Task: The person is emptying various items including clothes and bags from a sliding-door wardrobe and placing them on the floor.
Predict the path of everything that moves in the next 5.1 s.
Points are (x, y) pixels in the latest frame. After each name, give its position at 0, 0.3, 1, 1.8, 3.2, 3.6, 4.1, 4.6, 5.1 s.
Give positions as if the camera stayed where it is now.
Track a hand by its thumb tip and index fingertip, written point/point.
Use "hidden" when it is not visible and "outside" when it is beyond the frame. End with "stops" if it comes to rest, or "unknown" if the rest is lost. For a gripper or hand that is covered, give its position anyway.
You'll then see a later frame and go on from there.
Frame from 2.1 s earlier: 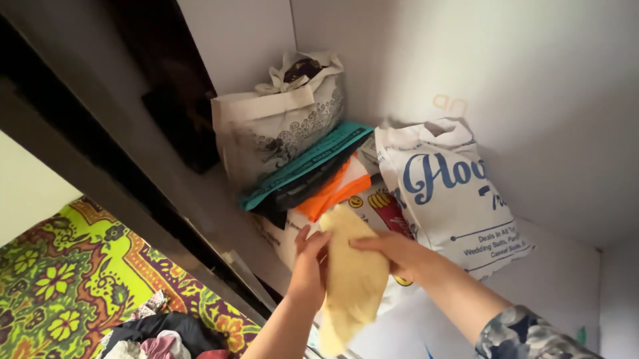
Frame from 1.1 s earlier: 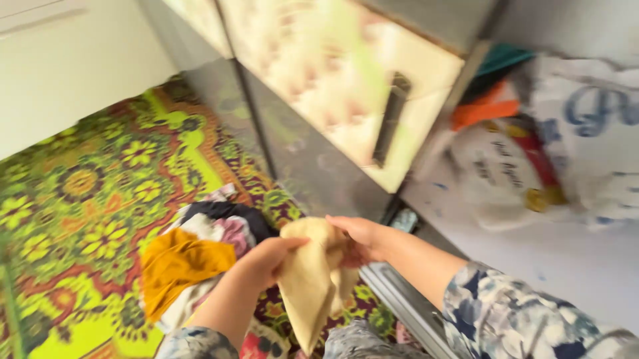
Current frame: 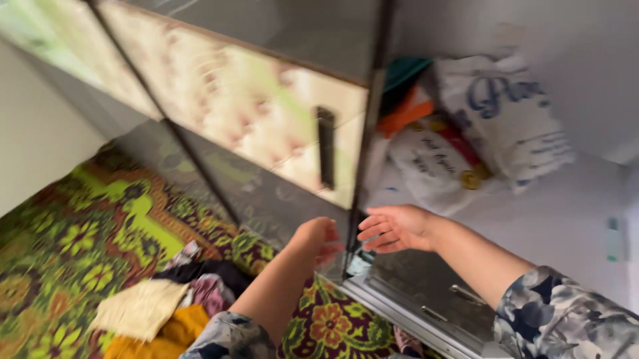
white bag with blue lettering: (502, 115) (502, 115) (474, 127) (473, 127) (383, 246) (303, 308) (253, 332) outside outside
left hand: (331, 223)/(334, 231) (423, 210)/(425, 221) (447, 116)/(412, 121) (470, 114)/(451, 114) (357, 256)/(346, 240) (307, 311)/(308, 301) (248, 358)/(243, 356) (212, 337)/(196, 347) (278, 268)/(275, 274)
right hand: (369, 211)/(361, 229) (460, 174)/(450, 181) (488, 119)/(507, 103) (472, 106)/(479, 101) (386, 207)/(382, 207) (318, 262)/(316, 269) (222, 302)/(211, 296) (181, 321)/(190, 292) (259, 261)/(272, 269)

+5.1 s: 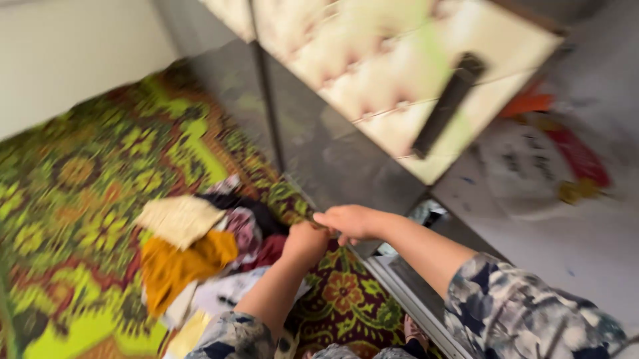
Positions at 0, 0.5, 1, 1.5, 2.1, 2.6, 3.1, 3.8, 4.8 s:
white Thank You smiley bag: (547, 168) (547, 168) (550, 163) (554, 160) (598, 196) (553, 231) (448, 261) (308, 316) outside
left hand: (328, 227)/(321, 232) (471, 254)/(455, 256) (527, 187)/(511, 175) (505, 187)/(489, 180) (532, 196)/(479, 169) (517, 226)/(496, 205) (415, 270)/(401, 248) (268, 349)/(256, 342) outside
right hand: (318, 215)/(324, 226) (511, 200)/(500, 216) (574, 175)/(561, 197) (577, 162)/(566, 163) (636, 216)/(625, 206) (616, 246)/(590, 225) (497, 263)/(475, 235) (341, 320)/(333, 298) (207, 352)/(226, 346)

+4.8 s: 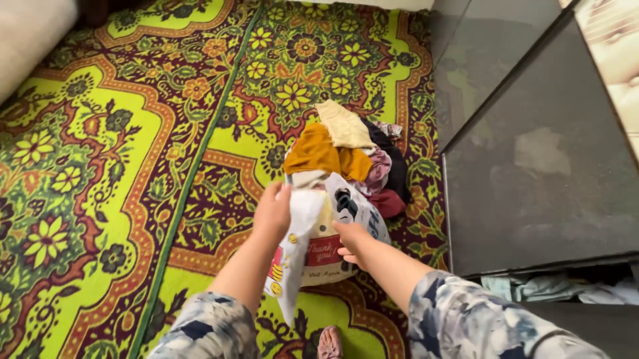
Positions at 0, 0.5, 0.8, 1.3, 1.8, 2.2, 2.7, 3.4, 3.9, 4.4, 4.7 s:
white Thank You smiley bag: (293, 249) (292, 226) stops
left hand: (288, 185)/(281, 182) (372, 188)/(354, 180) (449, 207)/(429, 199) outside outside outside outside outside outside outside outside
right hand: (334, 221)/(338, 231) (409, 200)/(404, 213) (478, 214)/(463, 226) outside outside outside outside outside outside outside outside

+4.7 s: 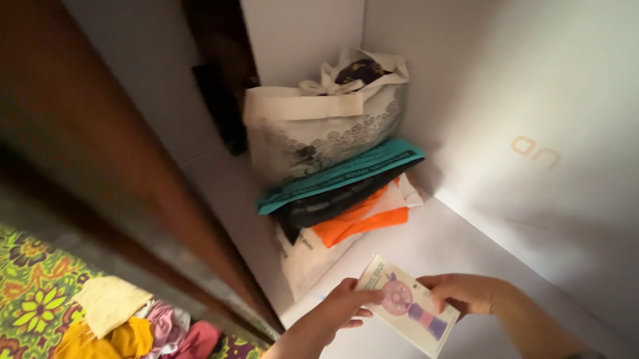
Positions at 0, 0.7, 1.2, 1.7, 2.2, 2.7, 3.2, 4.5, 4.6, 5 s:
small white box: (407, 305) outside outside outside outside stops
white tote with black swirl print: (324, 122) (324, 122) (324, 122) (324, 122) (324, 122) (324, 122) (324, 122) (331, 140) (334, 136) (330, 156)
left hand: (381, 295)/(364, 287) outside outside outside outside outside (285, 349)/(288, 358) (319, 176)/(303, 176) (320, 172)/(294, 169) (313, 167)/(283, 166)
right hand: (439, 307)/(407, 293) outside outside outside outside outside outside (331, 142)/(348, 91) (333, 146)/(353, 105) (358, 157)/(372, 146)

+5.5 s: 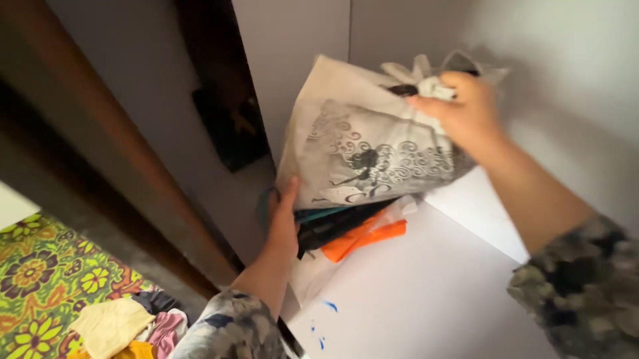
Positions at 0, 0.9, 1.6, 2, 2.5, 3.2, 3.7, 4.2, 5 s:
white tote with black swirl print: (374, 140) outside outside outside outside outside outside outside hidden
left hand: (292, 182)/(267, 187) outside outside outside outside outside outside outside (339, 335)/(343, 321)
right hand: (411, 104)/(427, 102) (498, 317)/(498, 312) outside outside outside outside outside outside (374, 241)/(366, 260)

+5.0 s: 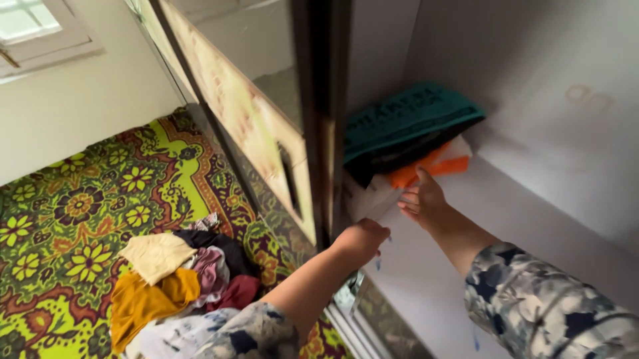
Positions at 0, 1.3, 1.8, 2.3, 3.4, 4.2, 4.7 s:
stack of teal, black and orange bags: (411, 130) (400, 85) (405, 102) (405, 107) (453, 277) outside outside
white Collection bag: (377, 197) (377, 197) (414, 157) (411, 166) outside outside outside
left hand: (383, 243)/(386, 234) (359, 165)/(348, 168) (351, 165)/(337, 160) (333, 158)/(327, 172) (406, 269)/(399, 264) (179, 347)/(176, 339) outside
right hand: (418, 169)/(407, 189) (402, 95)/(415, 95) (408, 132)/(417, 148) (420, 134)/(408, 128) (488, 258)/(471, 264) (286, 308)/(270, 315) (122, 295)/(151, 290)

